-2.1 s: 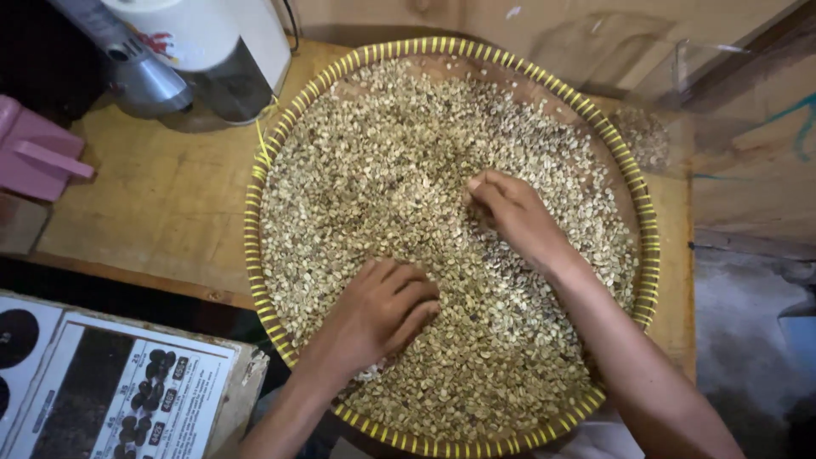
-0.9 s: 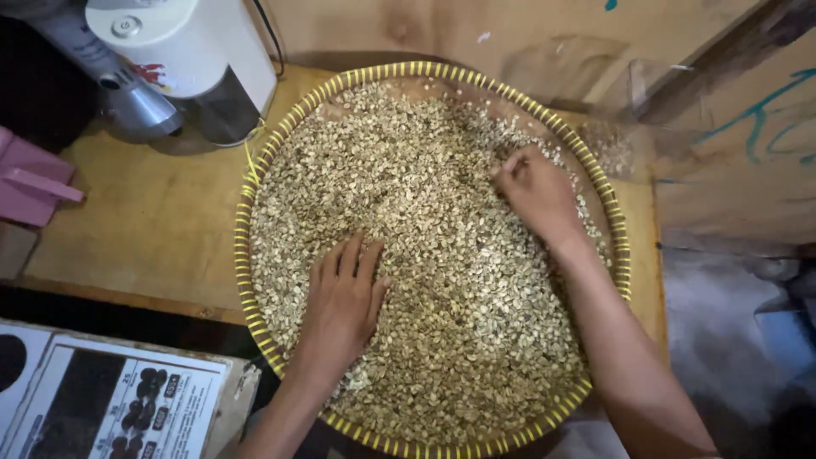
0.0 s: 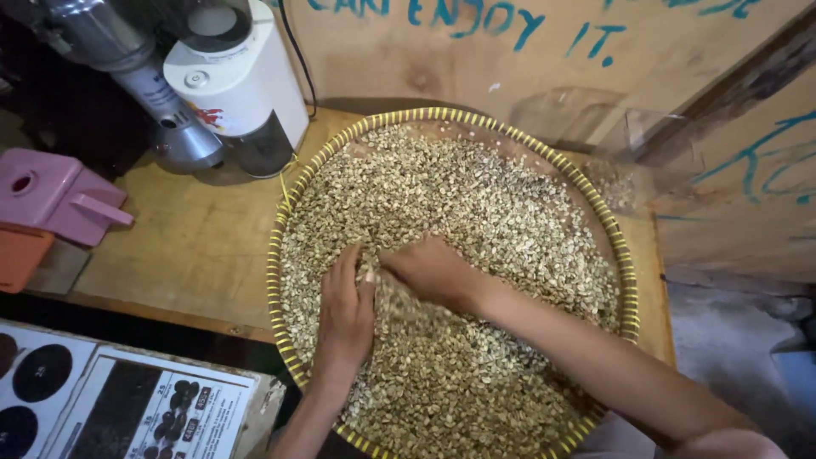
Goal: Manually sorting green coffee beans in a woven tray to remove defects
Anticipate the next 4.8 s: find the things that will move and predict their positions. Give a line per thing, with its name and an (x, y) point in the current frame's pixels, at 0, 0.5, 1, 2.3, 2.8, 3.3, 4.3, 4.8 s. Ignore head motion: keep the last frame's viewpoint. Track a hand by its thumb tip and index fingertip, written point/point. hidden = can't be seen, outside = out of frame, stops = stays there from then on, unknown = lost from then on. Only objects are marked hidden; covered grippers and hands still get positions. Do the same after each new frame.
pile of green coffee beans: (446, 287) (450, 292) (443, 295) (445, 304) (454, 302) (465, 306) (483, 298) (479, 296)
left hand: (364, 273)/(359, 243) (382, 283)/(393, 270) (382, 287)/(393, 274) (409, 305)/(414, 283) (417, 306)/(419, 282) (417, 301)/(411, 277) (472, 315)/(499, 264) (409, 226)/(379, 201)
right hand: (388, 273)/(393, 270) (471, 261)/(483, 264) (464, 266)/(475, 271) (799, 64)/(751, 117) (781, 65)/(742, 99) (743, 117)/(716, 127) (506, 363)/(528, 279) (509, 344)/(474, 325)

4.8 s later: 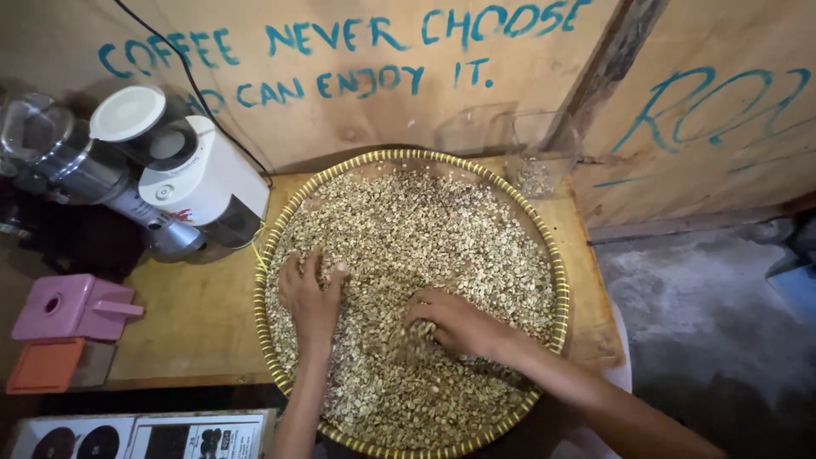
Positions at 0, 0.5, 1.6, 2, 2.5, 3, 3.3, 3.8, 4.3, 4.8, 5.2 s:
left hand: (340, 263)/(317, 250) (389, 259)/(403, 256) (332, 209)/(333, 207) (384, 210)/(400, 214) (412, 247)/(431, 260) (428, 344)/(384, 282) (388, 363)/(350, 298) (384, 323)/(385, 276) (373, 309)/(374, 274) (353, 266)/(330, 252) (367, 261)/(345, 248)
right hand: (440, 335)/(407, 327) (455, 378)/(459, 280) (422, 322)/(405, 296) (424, 300)/(419, 309) (431, 372)/(465, 273) (429, 313)/(402, 273) (432, 340)/(396, 289) (438, 292)/(399, 229) (429, 330)/(414, 299) (424, 289)/(402, 227) (420, 332)/(396, 287)

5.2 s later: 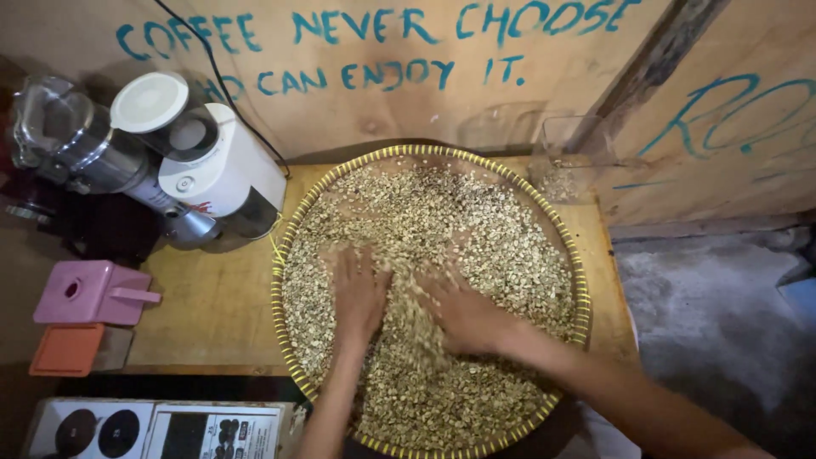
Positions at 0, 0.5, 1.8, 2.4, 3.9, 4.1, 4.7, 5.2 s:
left hand: (391, 265)/(368, 249) (427, 309)/(387, 275) (359, 273)/(322, 260) (388, 277)/(363, 261) (388, 277)/(403, 277) (375, 276)/(365, 260) (384, 271)/(364, 254) (451, 338)/(436, 286)
right hand: (445, 341)/(421, 293) (461, 316)/(460, 256) (463, 300)/(445, 275) (468, 321)/(451, 290) (449, 274)/(440, 234) (456, 241)/(432, 219) (417, 328)/(405, 285) (458, 345)/(435, 272)

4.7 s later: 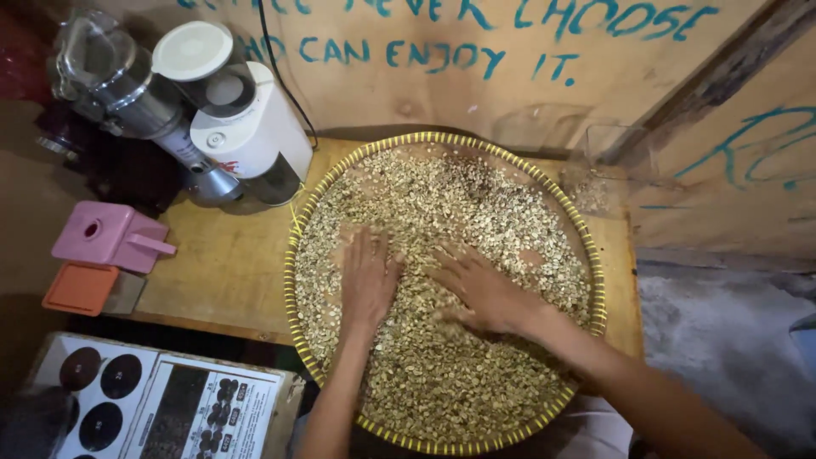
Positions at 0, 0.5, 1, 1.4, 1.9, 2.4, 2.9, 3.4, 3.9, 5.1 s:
left hand: (405, 253)/(386, 234) (464, 331)/(456, 277) (412, 334)/(428, 308) (446, 320)/(423, 285) (389, 252)/(373, 228) (444, 303)/(420, 262) (385, 276)/(387, 237) (414, 275)/(412, 262) (429, 294)/(431, 286) (433, 298)/(430, 268)
right hand: (431, 316)/(424, 272) (468, 339)/(456, 263) (497, 310)/(470, 288) (443, 300)/(444, 257) (428, 323)/(415, 279) (458, 287)/(459, 231) (443, 263)/(422, 251) (457, 284)/(442, 261) (458, 311)/(457, 298) (457, 301)/(465, 291)

